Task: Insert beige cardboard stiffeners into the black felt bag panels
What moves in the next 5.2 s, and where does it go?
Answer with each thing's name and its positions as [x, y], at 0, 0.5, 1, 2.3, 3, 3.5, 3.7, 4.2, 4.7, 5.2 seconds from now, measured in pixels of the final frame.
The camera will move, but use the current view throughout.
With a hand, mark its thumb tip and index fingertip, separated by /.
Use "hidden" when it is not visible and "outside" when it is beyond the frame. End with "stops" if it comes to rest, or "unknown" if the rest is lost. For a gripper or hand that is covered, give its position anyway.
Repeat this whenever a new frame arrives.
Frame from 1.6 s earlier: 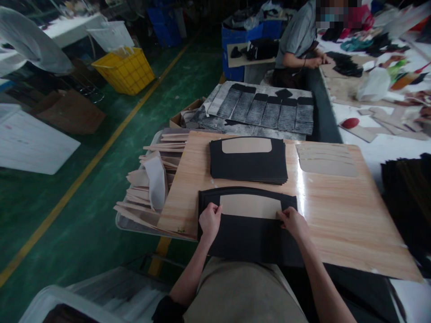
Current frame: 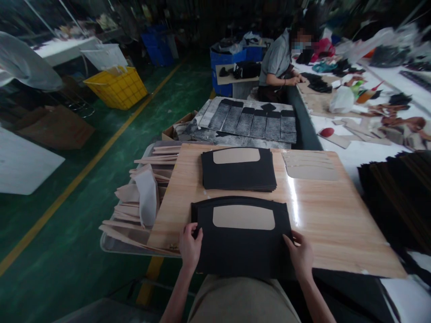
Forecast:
beige cardboard stiffener: [244, 217] [243, 197] [234, 155] stops
black felt bag panel: [244, 240] [247, 222] [237, 170] stops
beige cardboard stiffener: [313, 173] [313, 173] [313, 173] [349, 216] [248, 224] [242, 221] stops
left hand: [199, 228]/[198, 225] [202, 211]/[199, 205] [211, 197]/[210, 192] [230, 228]/[234, 215] [216, 226]/[215, 231] [212, 224]/[211, 232] [212, 224]/[211, 231] stops
right hand: [285, 231]/[290, 232] [295, 212]/[296, 212] [285, 177]/[285, 175] [391, 239]/[384, 234] [282, 233]/[281, 234] [273, 225]/[273, 228] [273, 223]/[273, 226] stops

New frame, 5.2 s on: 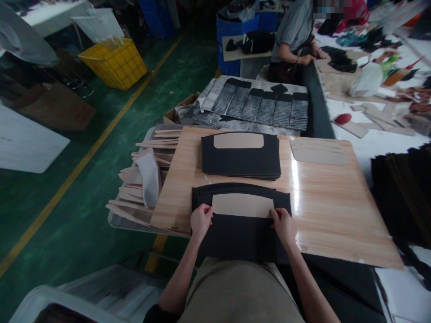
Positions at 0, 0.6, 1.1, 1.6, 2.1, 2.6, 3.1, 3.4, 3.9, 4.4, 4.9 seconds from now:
beige cardboard stiffener: [243, 205] [243, 205] [243, 205] [243, 205] [243, 205] [246, 206] [243, 142] [241, 139] stops
black felt bag panel: [242, 227] [242, 227] [242, 227] [242, 227] [242, 227] [245, 229] [244, 159] [241, 155] stops
beige cardboard stiffener: [321, 157] [321, 157] [321, 157] [321, 157] [321, 157] [321, 157] [321, 157] [321, 157] [323, 157] [343, 174] [335, 199]
left hand: [213, 206]/[212, 212] [213, 206]/[212, 213] [213, 207]/[211, 212] [232, 210]/[239, 199] [201, 214]/[197, 207] [202, 217]/[200, 211] [203, 156]/[198, 153] [219, 193]/[220, 187] [227, 209]/[231, 201] stops
right hand: [273, 209]/[273, 212] [272, 209]/[273, 213] [274, 208]/[276, 213] [247, 211]/[242, 197] [287, 220]/[292, 215] [292, 223]/[295, 219] [288, 151]/[290, 148] [295, 164]/[294, 163] [297, 157]/[294, 156] [347, 184]/[343, 182] [375, 231]/[370, 228]

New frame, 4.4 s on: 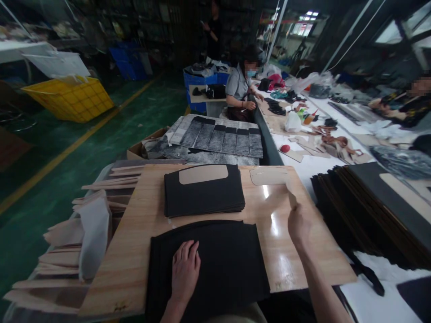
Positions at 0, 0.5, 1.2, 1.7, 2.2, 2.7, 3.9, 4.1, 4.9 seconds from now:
beige cardboard stiffener: [292, 196] [289, 223] [217, 255] [213, 246] stops
left hand: [195, 254]/[198, 243] [194, 255]/[200, 244] [177, 264]/[177, 270] [180, 261]/[178, 269] [178, 256]/[180, 264] stops
right hand: [294, 207]/[293, 204] [318, 253]/[317, 248] [248, 259]/[248, 252] [240, 243]/[245, 243] [240, 242]/[245, 243] [242, 242]/[245, 243] stops

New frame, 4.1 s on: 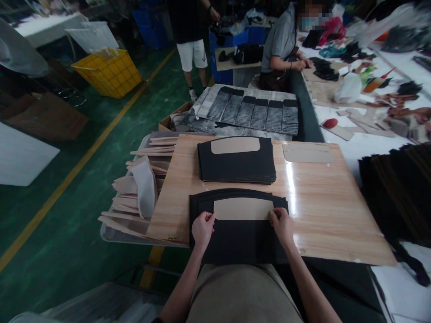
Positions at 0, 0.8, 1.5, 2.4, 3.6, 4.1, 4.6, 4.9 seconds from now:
beige cardboard stiffener: [243, 209] [243, 209] [244, 208] [244, 209] [234, 146] stops
black felt bag panel: [241, 231] [241, 231] [241, 231] [244, 231] [237, 162] stops
beige cardboard stiffener: [308, 155] [308, 155] [308, 155] [308, 155] [312, 154] [312, 152] [313, 183] [315, 208]
left hand: [215, 213]/[214, 220] [215, 213]/[214, 220] [235, 216]/[243, 204] [201, 220]/[199, 217] [226, 210]/[230, 203] [226, 210]/[229, 203] [227, 210]/[231, 203] [227, 214]/[231, 206]
right hand: [271, 210]/[273, 211] [272, 210]/[273, 211] [245, 214]/[238, 201] [285, 226]/[291, 221] [287, 159]/[288, 158] [298, 156]/[295, 160] unknown

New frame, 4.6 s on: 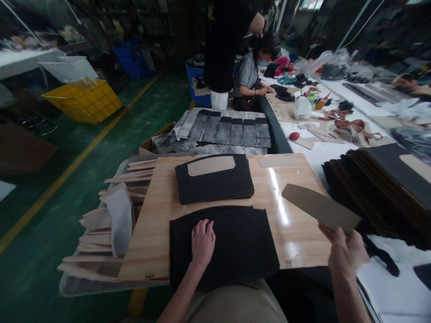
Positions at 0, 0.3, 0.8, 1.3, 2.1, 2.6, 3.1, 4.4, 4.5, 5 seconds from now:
beige cardboard stiffener: [284, 193] [288, 217] [230, 237] [220, 235] [219, 228] stops
left hand: [210, 232]/[213, 223] [210, 237]/[213, 226] [195, 242]/[197, 246] [191, 241]/[189, 248] [189, 235]/[189, 242] [190, 235]/[189, 242] [190, 235]/[189, 242] [190, 235]/[189, 241] [190, 234]/[189, 241] [206, 236]/[211, 225]

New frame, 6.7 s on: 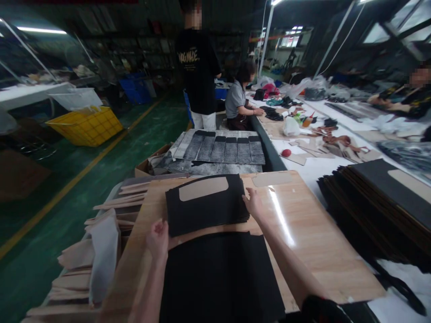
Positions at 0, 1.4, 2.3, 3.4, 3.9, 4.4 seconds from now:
beige cardboard stiffener: [273, 179] [310, 203] [221, 264] [216, 260] stops
right hand: [246, 195]/[247, 189] [325, 215]/[328, 213] [250, 265]/[255, 264] [244, 255]/[248, 258] stops

